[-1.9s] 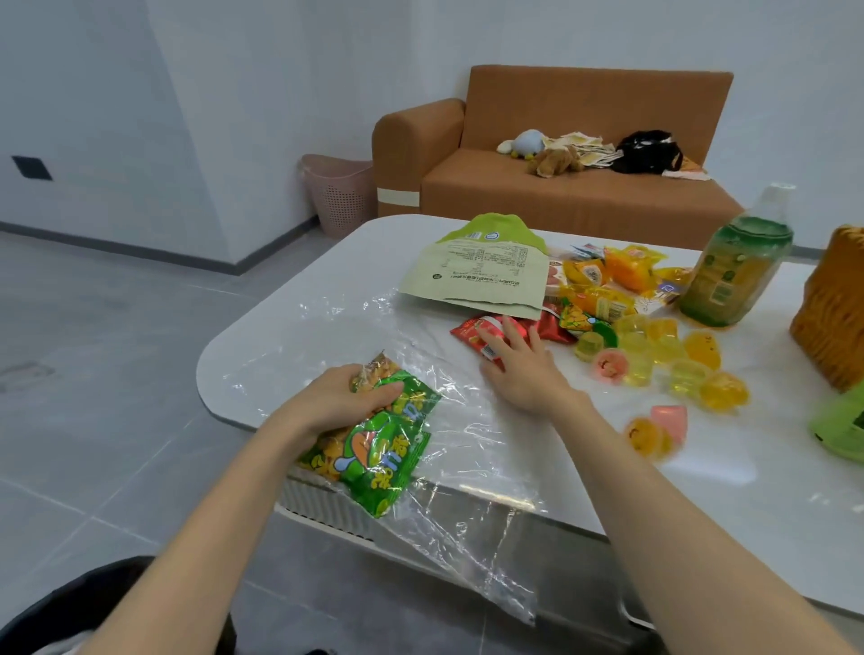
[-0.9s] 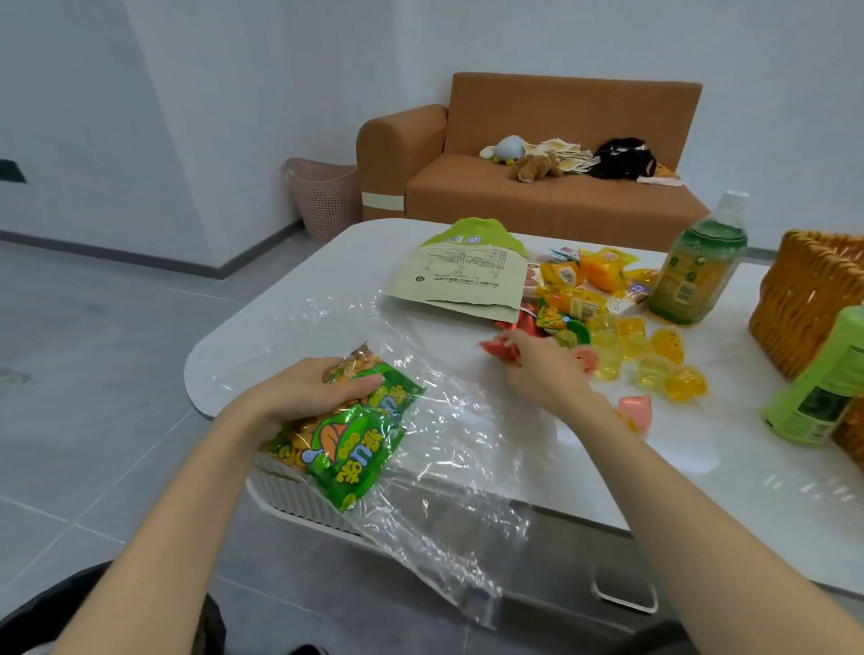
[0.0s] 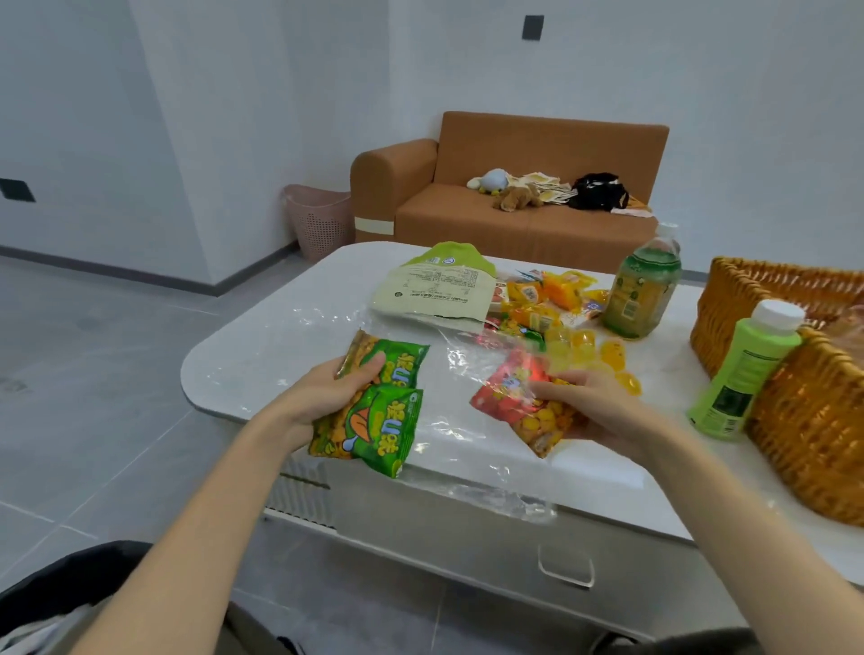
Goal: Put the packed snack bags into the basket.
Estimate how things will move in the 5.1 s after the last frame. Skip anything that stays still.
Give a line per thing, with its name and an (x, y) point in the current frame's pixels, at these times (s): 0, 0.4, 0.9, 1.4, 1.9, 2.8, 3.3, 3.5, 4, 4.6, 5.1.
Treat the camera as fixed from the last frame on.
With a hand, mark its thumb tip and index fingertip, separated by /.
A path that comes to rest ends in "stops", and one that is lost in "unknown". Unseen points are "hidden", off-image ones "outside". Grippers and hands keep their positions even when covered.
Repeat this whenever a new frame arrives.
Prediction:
clear plastic bag of snack packets: (412, 419) (441, 419) (456, 431) (455, 426) (459, 428) (451, 421) (439, 406) (424, 405) (433, 416) (440, 430) (440, 430)
red snack packet: (527, 401) (506, 382) (477, 364) (459, 359) (445, 362) (436, 353) (418, 338) (396, 338) (422, 363) (381, 361) (381, 361)
left hand: (388, 356)/(389, 375) (421, 376)/(420, 378) (453, 420)/(452, 405) (451, 393)/(438, 369) (464, 407)/(451, 387) (453, 381)/(446, 370) (432, 349)/(428, 350) (412, 342)/(407, 351) (416, 352)/(412, 317) (465, 387)/(460, 358) (462, 379)/(458, 350)
right hand: (521, 387)/(520, 390) (505, 401)/(501, 385) (489, 375)/(481, 369) (480, 367)/(477, 370) (473, 372)/(457, 377) (462, 365)/(453, 363) (484, 364)/(471, 369) (526, 337)/(493, 361) (511, 348)/(514, 331) (501, 346)/(496, 323) (521, 329)/(512, 325)

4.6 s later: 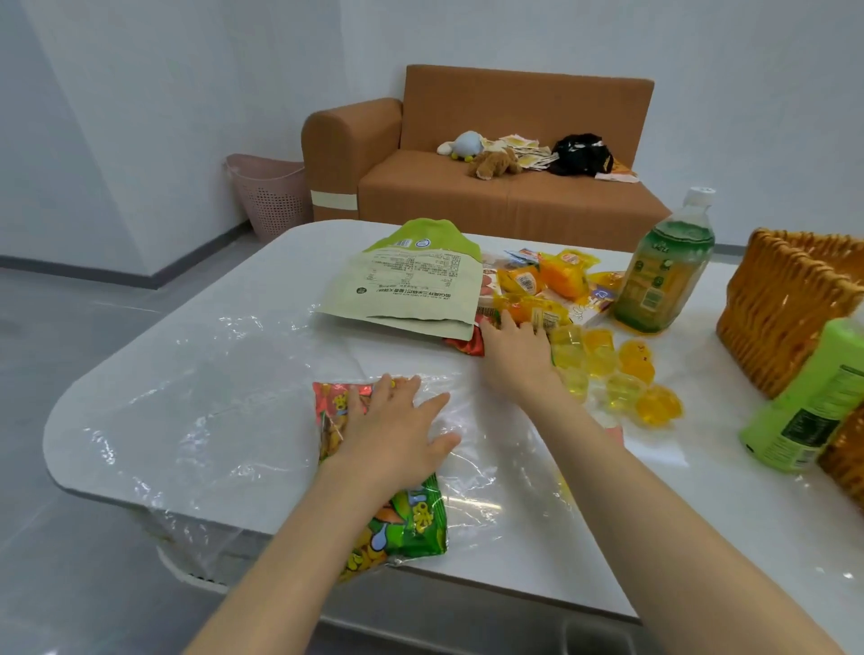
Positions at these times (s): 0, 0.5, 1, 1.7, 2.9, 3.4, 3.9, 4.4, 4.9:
clear plastic bag of snack packets: (425, 483) (425, 483) (425, 483) (425, 483) (425, 483) (424, 471) (418, 464) (427, 460) (424, 480)
red snack packet: (468, 342) (475, 339) (484, 280) (425, 449) (433, 482) (392, 457) (371, 441) (372, 442) (380, 450)
green snack packet: hidden hidden (517, 263) (604, 444) (607, 495) (574, 443) (534, 416) (527, 433) (466, 425)
left hand: (456, 426)/(446, 380) (452, 417)/(443, 371) (477, 362)/(440, 254) (423, 398)/(385, 393) (436, 428)/(381, 391) (392, 411)/(376, 416) (370, 399)/(370, 406) (373, 397)/(372, 405) (386, 402)/(385, 410)
right hand: (496, 356)/(488, 325) (522, 334)/(510, 329) (529, 258)/(503, 255) (609, 354)/(596, 327) (587, 490)/(619, 458) (546, 435)/(578, 418) (528, 406)/(511, 413) (517, 418)/(514, 414) (475, 424)/(482, 427)

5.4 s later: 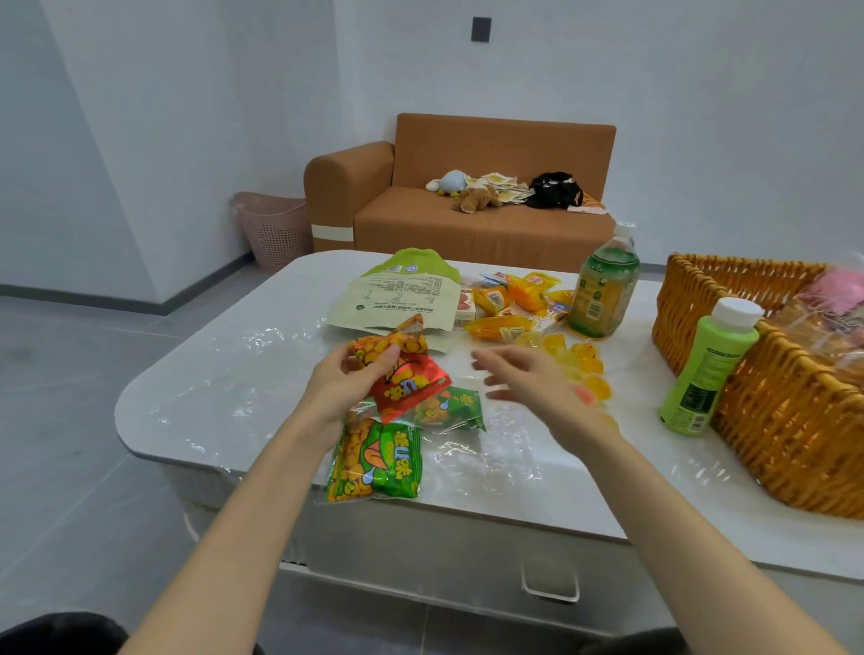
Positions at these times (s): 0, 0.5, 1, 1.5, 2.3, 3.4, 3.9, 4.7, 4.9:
red snack packet: (356, 386) (356, 386) (356, 386) (388, 388) (385, 387) (379, 380) stops
red snack packet: (401, 370) (469, 385) (541, 363) (511, 438) (464, 449) (455, 449) stops
left hand: (401, 344)/(385, 349) (458, 361)/(448, 355) (441, 355)/(449, 350) (399, 402)/(383, 366) (400, 408)/(385, 372) (431, 416)/(407, 370) (432, 423)/(419, 374) (427, 404)/(424, 371) (424, 417)/(424, 385)
right hand: (475, 353)/(470, 352) (491, 381)/(482, 374) (546, 365)/(546, 361) (519, 436)/(523, 442) (490, 446)/(492, 451) (468, 402)/(470, 402) (463, 412)/(465, 412) (454, 413)/(473, 380) (466, 422)/(487, 377)

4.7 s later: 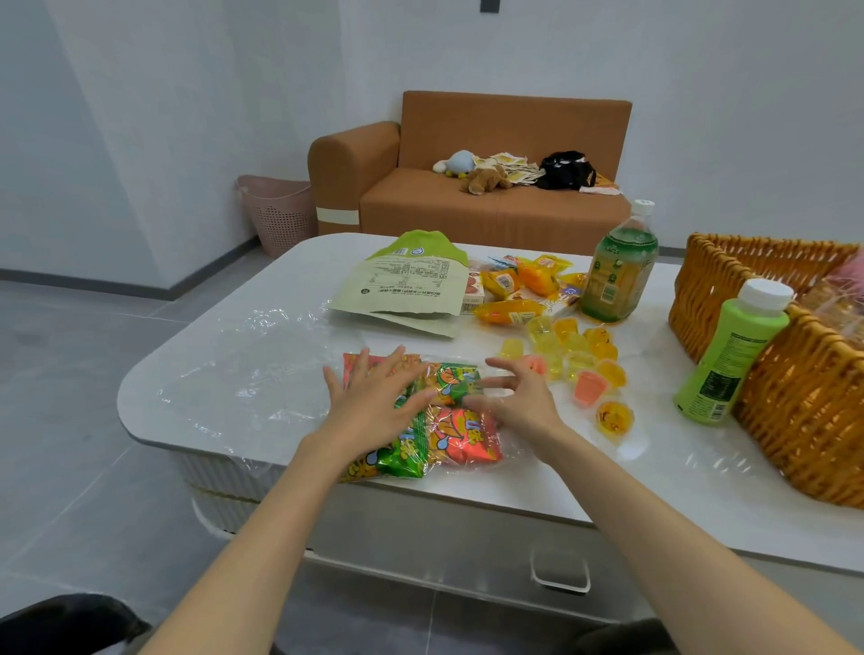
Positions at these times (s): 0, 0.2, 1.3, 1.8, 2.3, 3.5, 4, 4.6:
clear plastic bag of snack packets: (424, 416) (424, 417) (442, 411) (444, 407) (461, 381) (465, 396) (467, 409) (463, 407)
red snack packet: (378, 365) (382, 365) (446, 362) (457, 357) (495, 347) (515, 361) (519, 380) (512, 379)
red snack packet: (463, 435) (463, 436) (454, 450) (455, 441) (434, 404) (432, 426) stops
green snack packet: (452, 382) (451, 383) (489, 407) (497, 403) (496, 389) (500, 425) (496, 435) (493, 432)
left hand: (433, 391)/(429, 357) (430, 405)/(430, 371) (419, 420)/(413, 392) (382, 429)/(363, 385) (382, 424)/(375, 393) (429, 482)/(423, 462) (406, 447)/(405, 449) (393, 425)/(387, 453)
right hand: (461, 400)/(481, 366) (473, 410)/(495, 364) (491, 456)/(469, 410) (491, 458)/(481, 407) (481, 420)/(476, 385) (504, 511)/(490, 460) (522, 441)/(527, 466) (519, 434)/(529, 453)

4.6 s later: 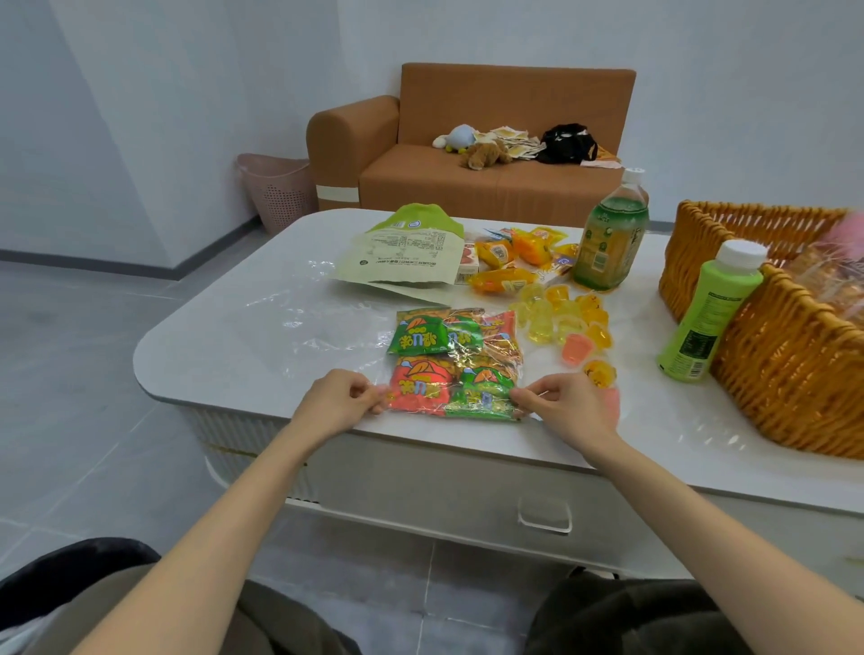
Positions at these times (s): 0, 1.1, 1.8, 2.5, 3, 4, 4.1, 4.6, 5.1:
clear plastic bag of snack packets: (455, 365) (456, 361) (453, 361) (455, 366) (469, 372) (469, 392) (472, 383) (624, 260) outside
red snack packet: (498, 335) (496, 332) (507, 323) (500, 317) (480, 326) (437, 346) (437, 334) (601, 190) outside
red snack packet: (421, 385) (419, 385) (447, 400) (436, 384) (469, 407) (517, 411) (522, 405) (754, 285) outside
green snack packet: (483, 388) (482, 381) (475, 388) (468, 394) (482, 384) (511, 360) (517, 344) (725, 188) outside
left hand: (389, 381)/(384, 406) (400, 380)/(374, 380) (439, 328)/(443, 303) (437, 344)/(439, 314) (448, 327)/(446, 303) (446, 386)/(422, 367) (451, 387)/(423, 362) (632, 278)/(566, 239) (846, 208)/(792, 165)
right hand: (507, 388)/(516, 406) (488, 418)/(469, 379) (464, 327)/(461, 303) (462, 344)/(453, 318) (469, 350)/(465, 319) (511, 388)/(520, 385) (514, 375)/(531, 356) (773, 231)/(783, 192) outside

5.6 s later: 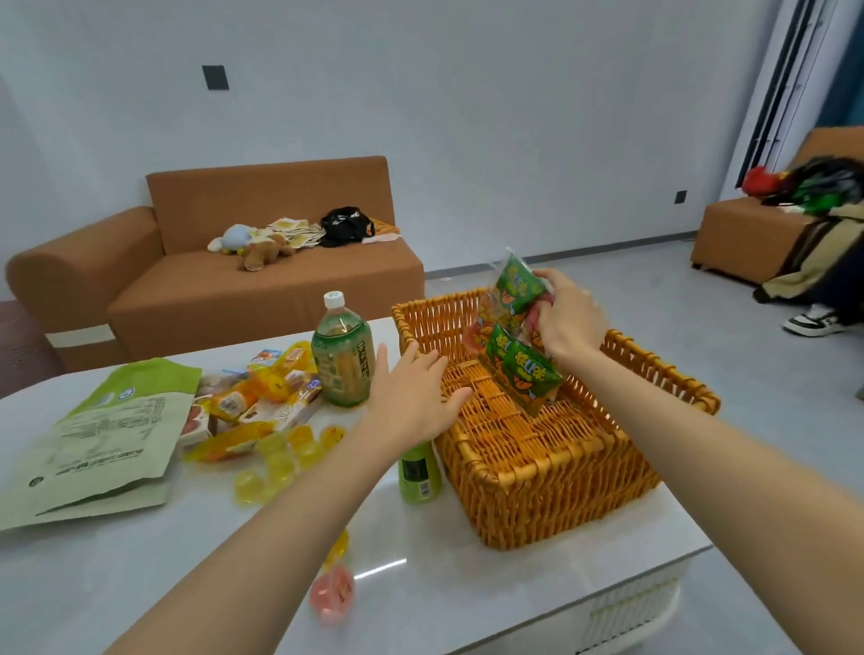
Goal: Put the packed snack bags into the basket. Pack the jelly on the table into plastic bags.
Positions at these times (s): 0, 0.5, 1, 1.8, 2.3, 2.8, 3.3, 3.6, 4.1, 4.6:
clear plastic bag of snack packets: (520, 331) (512, 354) (514, 352) (526, 330) stops
left hand: (472, 380)/(447, 347) (463, 373)/(441, 346) (463, 374)/(445, 347) (254, 484)/(253, 427) outside/(11, 650) outside outside outside outside/(0, 652) outside
right hand: (550, 287)/(539, 266) (496, 325)/(492, 304) (500, 355)/(491, 324) (373, 464)/(357, 426) (247, 652)/(257, 555) (246, 607)/(273, 541) (123, 646)/(116, 588) (113, 636)/(112, 626) (178, 537)/(154, 524) (146, 621)/(189, 581)

